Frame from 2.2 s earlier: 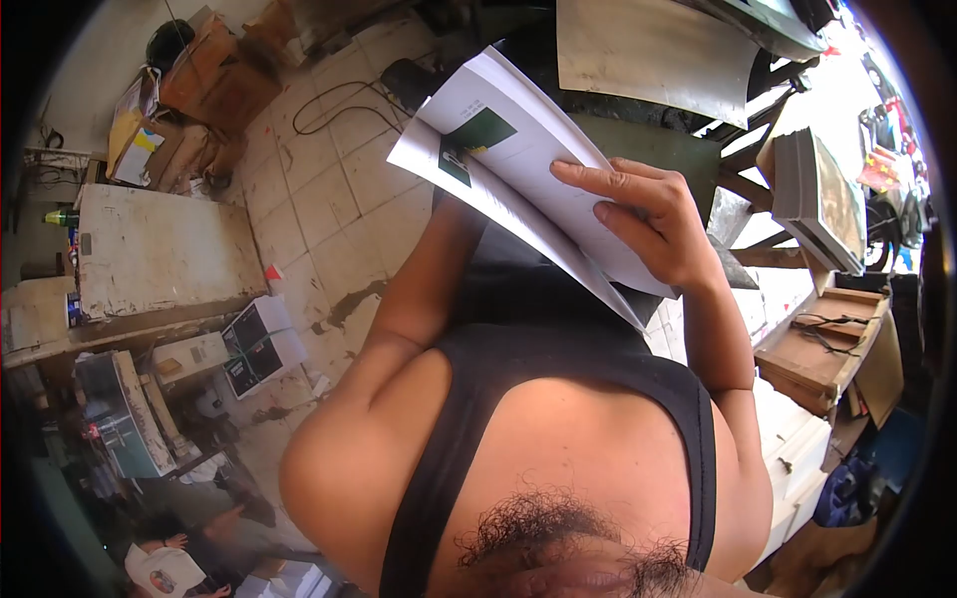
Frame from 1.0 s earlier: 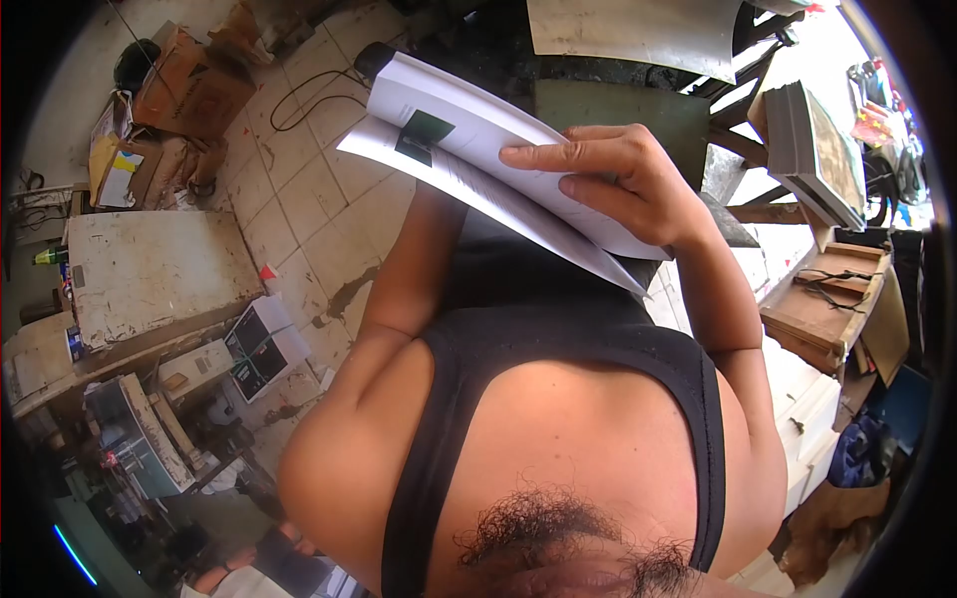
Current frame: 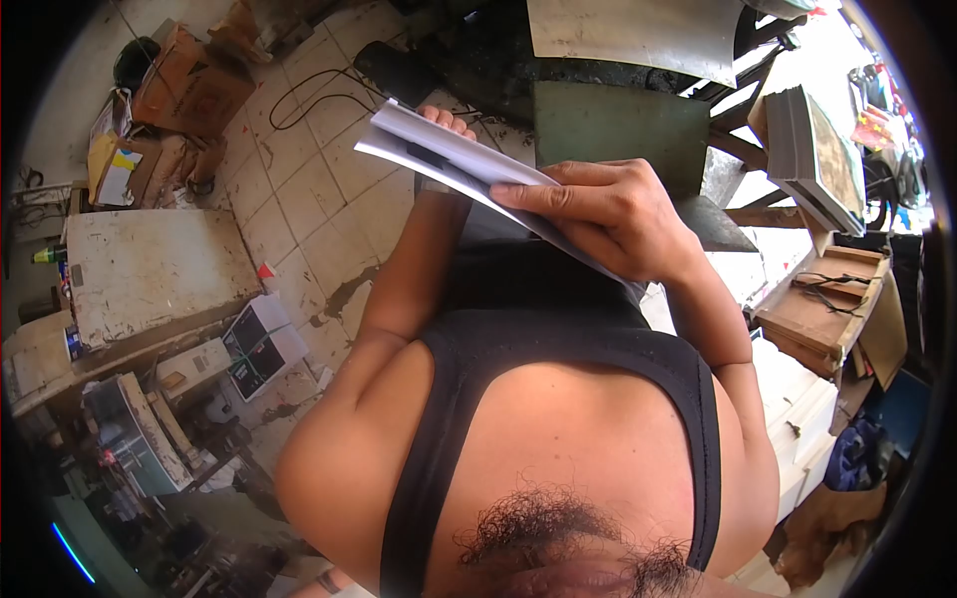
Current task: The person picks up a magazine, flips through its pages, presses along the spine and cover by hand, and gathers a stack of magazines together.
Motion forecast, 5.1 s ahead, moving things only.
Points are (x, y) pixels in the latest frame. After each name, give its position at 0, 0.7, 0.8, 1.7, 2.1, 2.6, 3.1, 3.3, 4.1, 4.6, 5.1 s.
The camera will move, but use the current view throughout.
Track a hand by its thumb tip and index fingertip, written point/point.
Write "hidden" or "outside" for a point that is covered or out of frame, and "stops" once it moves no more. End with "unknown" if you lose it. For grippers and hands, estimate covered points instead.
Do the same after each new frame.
green Business Review magazine: (486, 179) (480, 161) (467, 166) (487, 198) (492, 189) (496, 189) (592, 115) (617, 110) (647, 122) (722, 118) (695, 181)
left hand: (416, 121)/(424, 125) (463, 133)/(421, 107) (460, 135)/(426, 109) (415, 135)/(448, 122) (410, 137)/(440, 126) (434, 140)/(439, 118) (459, 82)/(472, 64) (466, 64)/(489, 49) (561, 46)/(580, 47) (627, 77)/(639, 66) (681, 161)/(688, 146)
right hand: (571, 217)/(511, 189) (580, 208)/(522, 179) (568, 214)/(513, 169) (540, 187)/(537, 174) (545, 181)/(541, 174) (548, 189)/(525, 160) (661, 121)/(655, 87) (690, 130)/(681, 95) (685, 194)/(695, 154) (748, 229)/(771, 189) (731, 185)/(741, 165)

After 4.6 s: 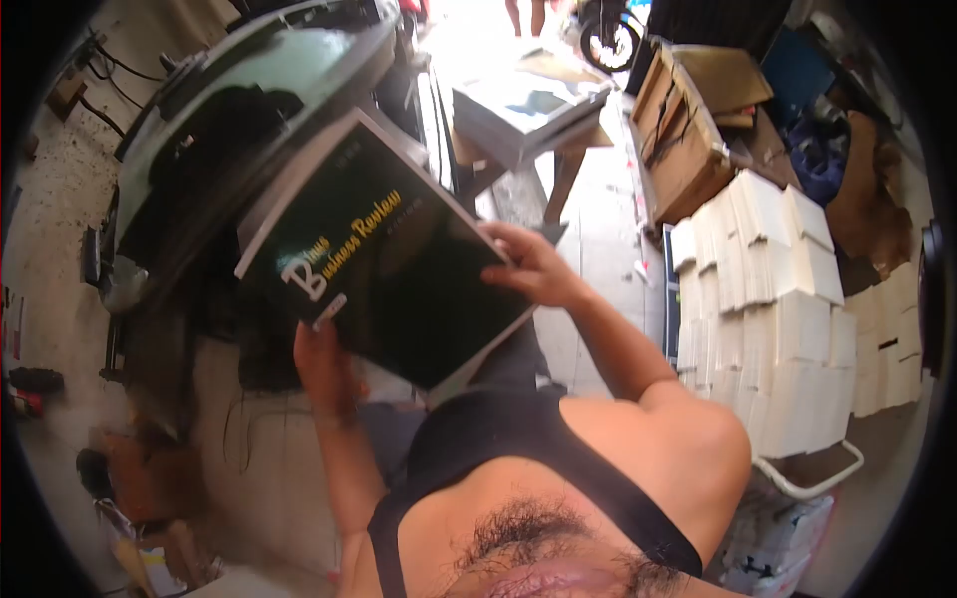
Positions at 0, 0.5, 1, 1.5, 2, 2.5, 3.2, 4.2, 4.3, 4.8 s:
green Business Review magazine: (386, 254) (407, 324) (412, 365) (416, 377) (422, 367) (426, 364) (384, 327) (527, 83) stops
left hand: (321, 314)/(323, 292) (387, 327)/(381, 312) (394, 374)/(387, 362) (353, 433)/(340, 431) (335, 433)/(315, 434) (326, 434)/(312, 432) (326, 314)/(295, 299) outside outside (315, 427)/(311, 396)
right hand: (485, 281)/(467, 234) (426, 293)/(416, 272) (440, 332)/(446, 325) (457, 320)/(464, 288) (494, 300)/(491, 273) (519, 282)/(516, 259) (436, 317)/(428, 301) (565, 90)/(568, 93) stops

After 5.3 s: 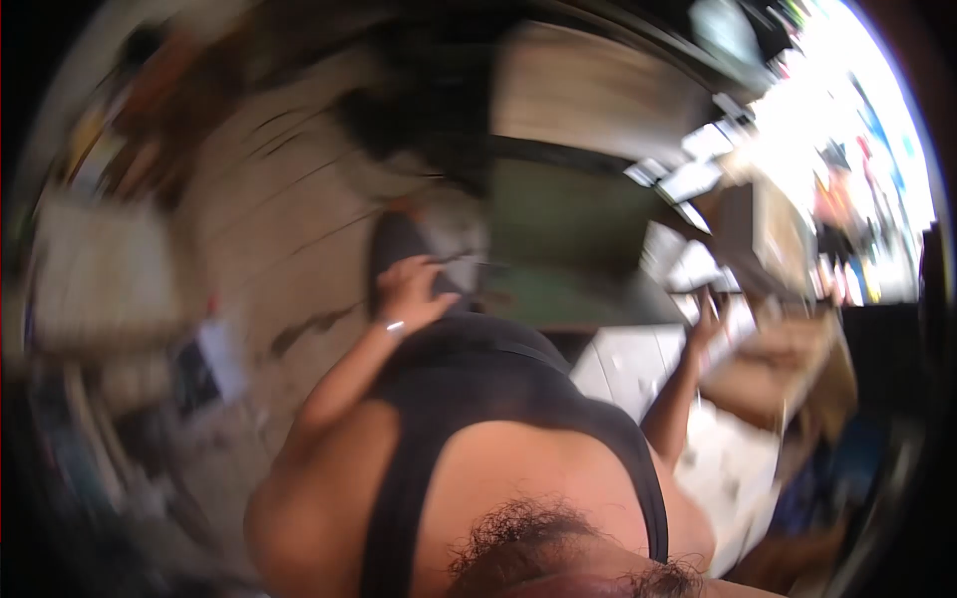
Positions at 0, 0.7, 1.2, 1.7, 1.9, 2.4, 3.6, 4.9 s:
left hand: (450, 299)/(438, 271) (439, 311)/(428, 261) (457, 371)/(445, 338) (472, 429)/(463, 401) (474, 422)/(465, 394) (491, 425)/(486, 400) (546, 420)/(541, 389) (748, 226)/(750, 221)
right hand: (702, 292)/(715, 285) (612, 292)/(622, 293) (617, 288)/(625, 287) (621, 283)/(627, 277) (619, 285)/(625, 277) (614, 386)/(630, 371) (635, 422)/(630, 422) (794, 294)/(804, 288)

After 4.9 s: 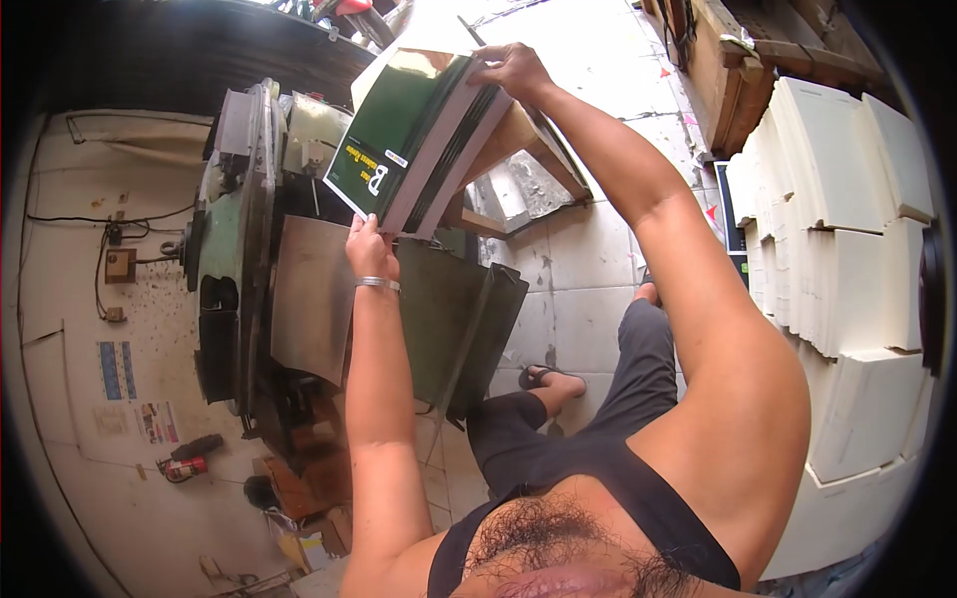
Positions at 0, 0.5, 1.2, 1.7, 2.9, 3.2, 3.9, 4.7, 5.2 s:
stack of green magazines: (422, 142) (417, 142) (414, 144) (414, 144) (419, 141) (417, 141) (425, 156) (461, 172) (461, 165)
left hand: (369, 214)/(372, 199) (370, 213)/(377, 202) (406, 214)/(396, 210) (403, 212)/(391, 212) (359, 209)/(393, 200) (364, 210)/(397, 201) (365, 216)/(385, 203) (414, 270)/(416, 257) (408, 264)/(416, 254)
right hand: (469, 82)/(469, 53) (473, 91)/(471, 65) (468, 93)/(473, 67) (466, 95)/(469, 68) (482, 76)/(487, 71) (482, 76)/(488, 72) (487, 78)/(481, 86) (559, 55)/(540, 92) (505, 82)/(505, 100)

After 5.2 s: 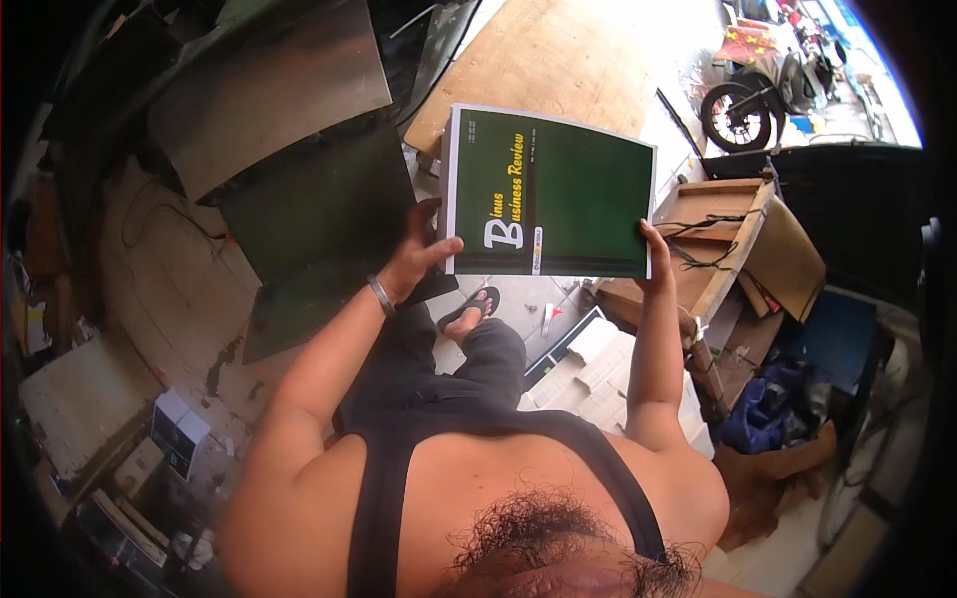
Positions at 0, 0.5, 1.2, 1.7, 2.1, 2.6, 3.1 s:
stack of green magazines: (547, 193) (544, 192) (500, 222) (312, 366) (285, 378) (246, 461) (269, 513)
left hand: (455, 235)/(440, 200) (463, 200)/(456, 185) (390, 220)/(424, 216) (289, 469)/(319, 426) (318, 486)/(321, 444) (342, 566)/(323, 512) (403, 593)/(374, 534)
right hand: (641, 222)/(621, 215) (644, 224)/(622, 216) (643, 228)/(616, 215) (358, 211)/(351, 233) (230, 232)/(255, 259) (137, 339)/(169, 348) (141, 423)/(172, 422)

